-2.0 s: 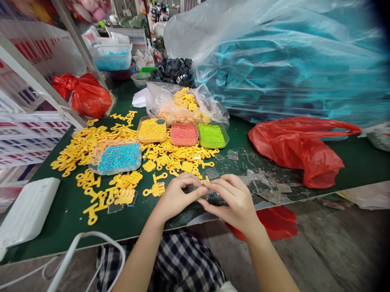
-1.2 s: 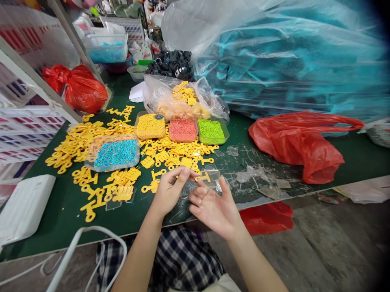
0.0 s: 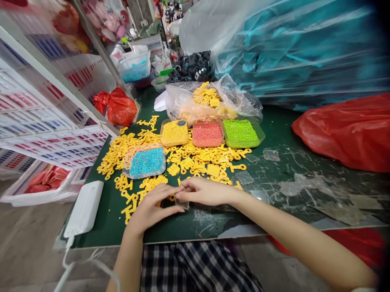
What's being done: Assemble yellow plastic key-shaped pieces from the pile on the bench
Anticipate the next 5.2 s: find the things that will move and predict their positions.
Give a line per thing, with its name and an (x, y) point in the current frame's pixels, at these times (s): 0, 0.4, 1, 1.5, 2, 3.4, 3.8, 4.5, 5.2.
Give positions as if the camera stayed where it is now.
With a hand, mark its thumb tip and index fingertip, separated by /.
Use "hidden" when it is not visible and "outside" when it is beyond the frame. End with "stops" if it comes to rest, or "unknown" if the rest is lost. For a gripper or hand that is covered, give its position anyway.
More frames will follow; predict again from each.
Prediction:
yellow key-shaped piece with slotted head: (180, 200) (184, 192) (183, 194) (183, 194) (183, 195) hidden hidden hidden hidden
small clear plastic cover: (183, 203) (185, 193) (185, 195) (185, 195) (185, 195) hidden hidden hidden hidden
left hand: (184, 210)/(186, 190) (187, 204)/(183, 187) (186, 207)/(183, 188) (183, 202)/(182, 191) (187, 204)/(178, 198) unknown
right hand: (174, 197)/(183, 202) (195, 176)/(198, 178) (192, 199)/(192, 190) (190, 199)/(188, 191) (189, 200)/(187, 193) unknown

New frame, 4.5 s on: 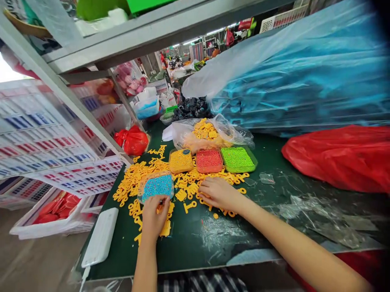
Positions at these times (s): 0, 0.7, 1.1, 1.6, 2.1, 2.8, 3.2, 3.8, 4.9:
yellow key-shaped piece with slotted head: hidden hidden hidden hidden (192, 219) (185, 212) (194, 214) (194, 215) (193, 212)
left hand: (168, 199)/(169, 200) (182, 205)/(187, 200) (190, 212)/(191, 208) (196, 212)/(192, 212) (200, 221)/(191, 218) (177, 207)/(178, 206) (188, 213)/(188, 215) (194, 212)/(191, 211) (157, 188)/(155, 192)
right hand: (200, 195)/(202, 196) (195, 209)/(199, 204) (196, 210)/(196, 206) (202, 201)/(197, 201) (196, 213)/(197, 212) (193, 218)/(189, 219) (196, 223)/(194, 212) (199, 219)/(197, 210) (198, 218)/(200, 207)

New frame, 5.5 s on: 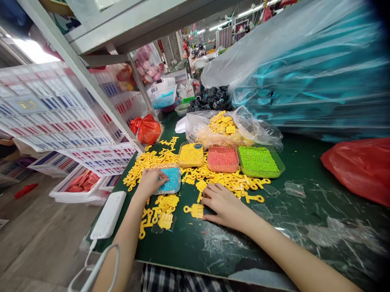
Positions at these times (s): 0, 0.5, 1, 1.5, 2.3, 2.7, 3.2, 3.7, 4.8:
left hand: (169, 179)/(167, 181) (178, 179)/(177, 182) (201, 205)/(199, 205) (199, 206)/(203, 205) (199, 198)/(203, 197) (192, 153)/(192, 154) (193, 161)/(192, 160) (204, 170)/(200, 172) (198, 204)/(200, 203)
right hand: (202, 218)/(206, 207) (202, 218)/(205, 206) (202, 216)/(204, 206) (200, 217)/(203, 206) (200, 219)/(203, 207) (201, 218)/(205, 208) (202, 218)/(206, 208) (200, 218)/(205, 208) (203, 209)/(204, 202)

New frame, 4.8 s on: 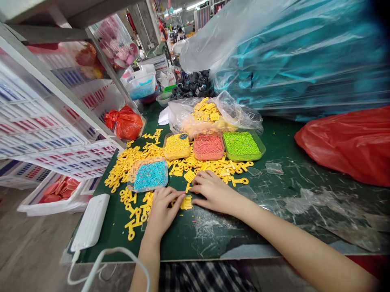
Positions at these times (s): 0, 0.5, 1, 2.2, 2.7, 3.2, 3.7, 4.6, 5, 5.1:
left hand: (186, 196)/(188, 195) (212, 211)/(210, 210) (187, 198)/(186, 201) (184, 203)/(191, 199) (200, 156)/(202, 155) (211, 152)/(209, 153) (212, 150)/(210, 150) (210, 150)/(207, 151) (209, 154)/(207, 156) (209, 153)/(206, 155)
right hand: (192, 200)/(192, 193) (201, 178)/(199, 177) (206, 170)/(204, 169) (200, 182)/(200, 181) stops

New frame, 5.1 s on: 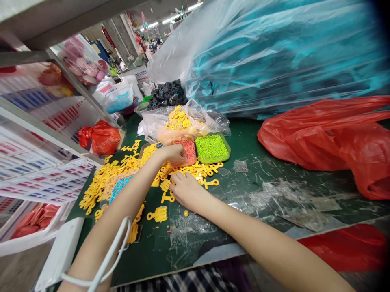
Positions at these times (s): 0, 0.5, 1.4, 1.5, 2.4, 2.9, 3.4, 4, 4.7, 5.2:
left hand: (183, 161)/(181, 163) (184, 162)/(183, 164) (161, 214)/(163, 217) (162, 215)/(164, 217) (156, 219)/(162, 216) (154, 216)/(160, 214) stops
right hand: (173, 190)/(174, 189) (174, 190)/(173, 189) (173, 191)/(175, 189) (174, 186)/(175, 185) (214, 156)/(217, 155) (215, 157)/(217, 156) (210, 153)/(213, 153) (163, 226)/(165, 226) (161, 226)/(162, 223) (161, 218)/(161, 215)

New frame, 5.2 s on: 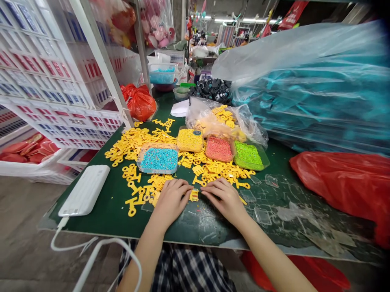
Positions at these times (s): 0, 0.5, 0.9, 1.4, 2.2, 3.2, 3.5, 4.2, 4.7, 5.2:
yellow key-shaped piece with slotted head: (194, 195) (193, 194) (194, 194) (200, 191) (209, 187) hidden hidden hidden (193, 192) (193, 192)
small clear plastic cover: hidden hidden hidden hidden hidden (274, 213) (260, 205) (227, 187) (197, 177) (198, 182)
left hand: (191, 191)/(195, 190) (190, 189)/(193, 190) (190, 191)/(194, 191) (205, 190)/(204, 188) (209, 191)/(212, 189) (256, 150)/(252, 150) (259, 155)/(250, 156) (228, 181)/(226, 168) (198, 179)/(197, 168) (194, 177)/(192, 173)
right hand: (203, 193)/(198, 191) (195, 202)/(193, 200) (195, 201)/(193, 195) (229, 175)/(224, 174) (219, 185)/(219, 187) (287, 215)/(277, 213) (261, 209)/(264, 198) (230, 196)/(234, 186) (202, 179)/(204, 172) (202, 184)/(207, 181)

